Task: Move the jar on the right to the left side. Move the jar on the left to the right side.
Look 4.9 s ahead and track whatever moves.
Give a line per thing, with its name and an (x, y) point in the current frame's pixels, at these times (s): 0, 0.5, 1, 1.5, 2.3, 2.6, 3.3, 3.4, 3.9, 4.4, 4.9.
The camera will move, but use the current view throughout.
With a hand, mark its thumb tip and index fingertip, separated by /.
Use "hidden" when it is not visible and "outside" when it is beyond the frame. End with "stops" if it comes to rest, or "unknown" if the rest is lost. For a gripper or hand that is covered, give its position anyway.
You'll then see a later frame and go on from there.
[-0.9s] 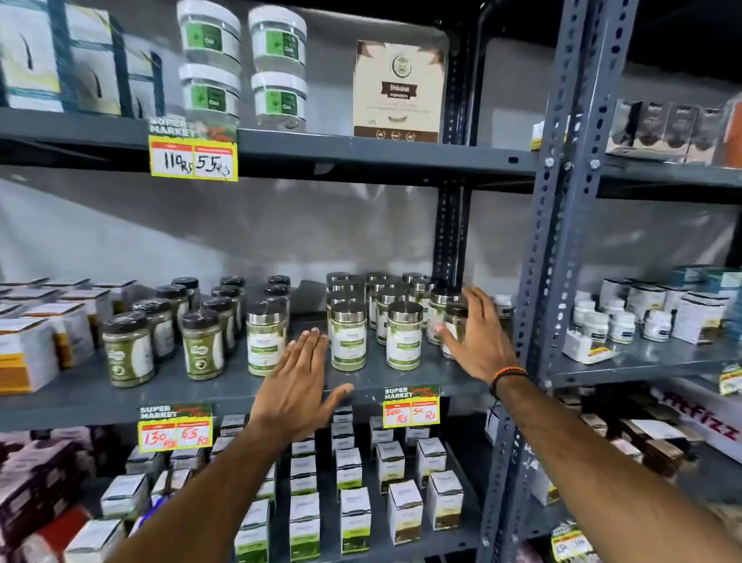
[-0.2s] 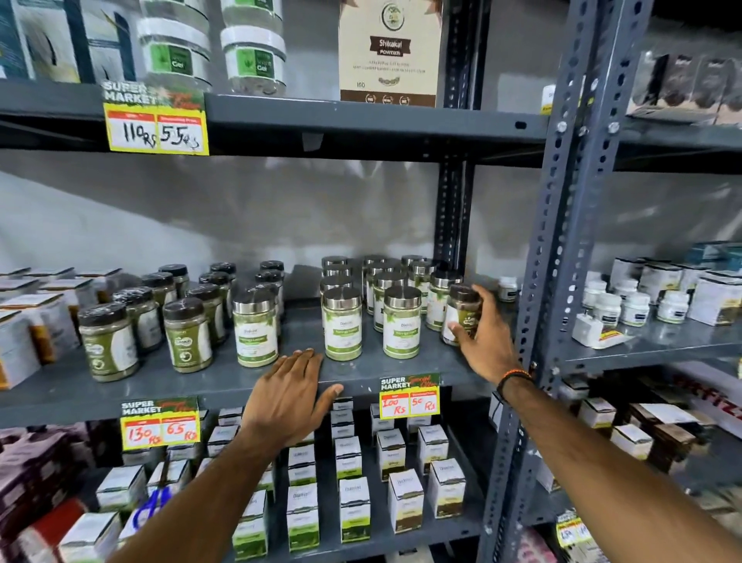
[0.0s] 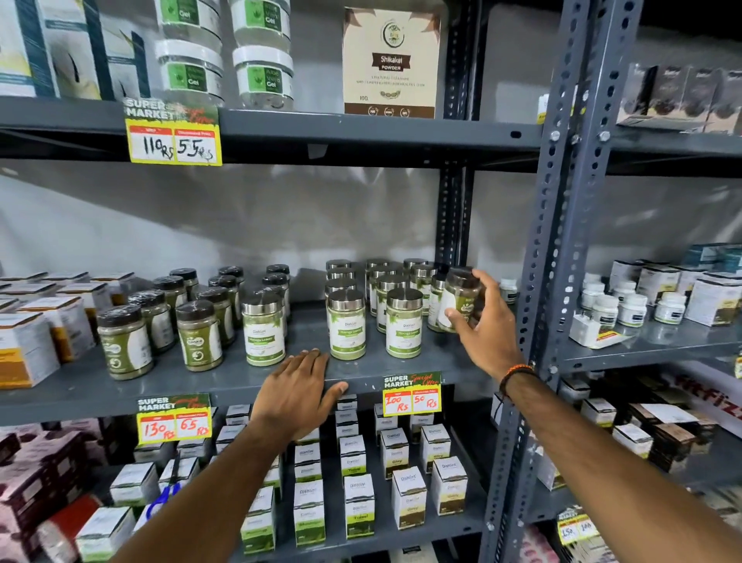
green jar with black lid: (458, 300) (294, 312) (213, 348) stops
white-labelled jar with silver lid: (263, 329) (263, 329) (263, 329) (263, 329) (261, 327) (270, 313) (454, 300) (463, 309) (459, 325) stops
left hand: (342, 381)/(322, 356) (232, 350)/(222, 310) (82, 388)/(64, 360) (98, 396)/(82, 378) (97, 395)/(83, 377) (93, 377)/(71, 351) (329, 356)/(305, 327) (335, 366)/(311, 336) (338, 372)/(314, 350) stops
right hand: (448, 313)/(473, 273) (280, 326)/(308, 269) (197, 362)/(221, 310) (197, 369)/(229, 305) (246, 333)/(266, 294) (255, 318)/(276, 276) (443, 300)/(462, 261) (454, 311)/(470, 274) (448, 332)/(478, 288) (443, 347)/(466, 336) (442, 349)/(461, 336)

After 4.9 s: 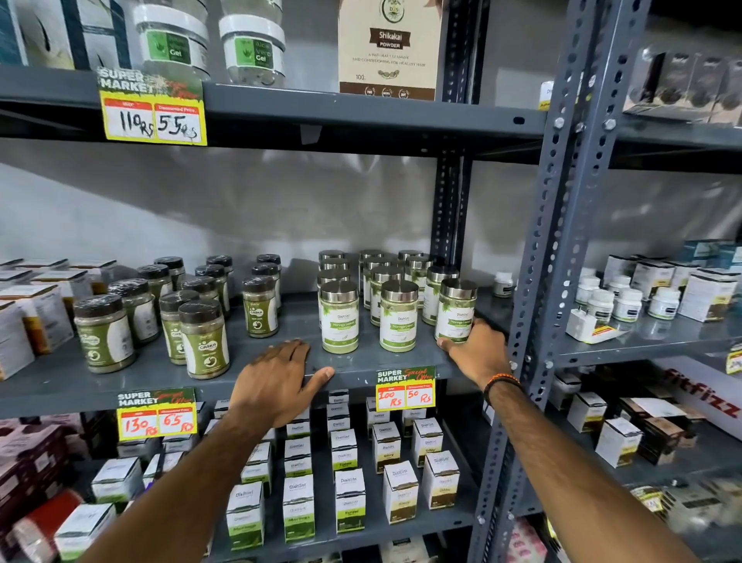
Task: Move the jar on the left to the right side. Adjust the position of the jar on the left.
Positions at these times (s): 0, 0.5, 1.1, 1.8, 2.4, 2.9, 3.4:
green jar with black lid: (204, 339) (204, 339) (204, 339) (203, 339) (252, 324) (257, 321) (259, 320)
left hand: (330, 367)/(304, 345) (331, 357)/(305, 322) (102, 318)/(81, 281) (77, 389)/(64, 361) stops
right hand: (437, 342)/(456, 329) (443, 326)/(473, 305) (207, 338)/(232, 285) (186, 354)/(202, 300) (224, 352)/(280, 300) (233, 355)/(263, 336) (236, 356)/(262, 344)

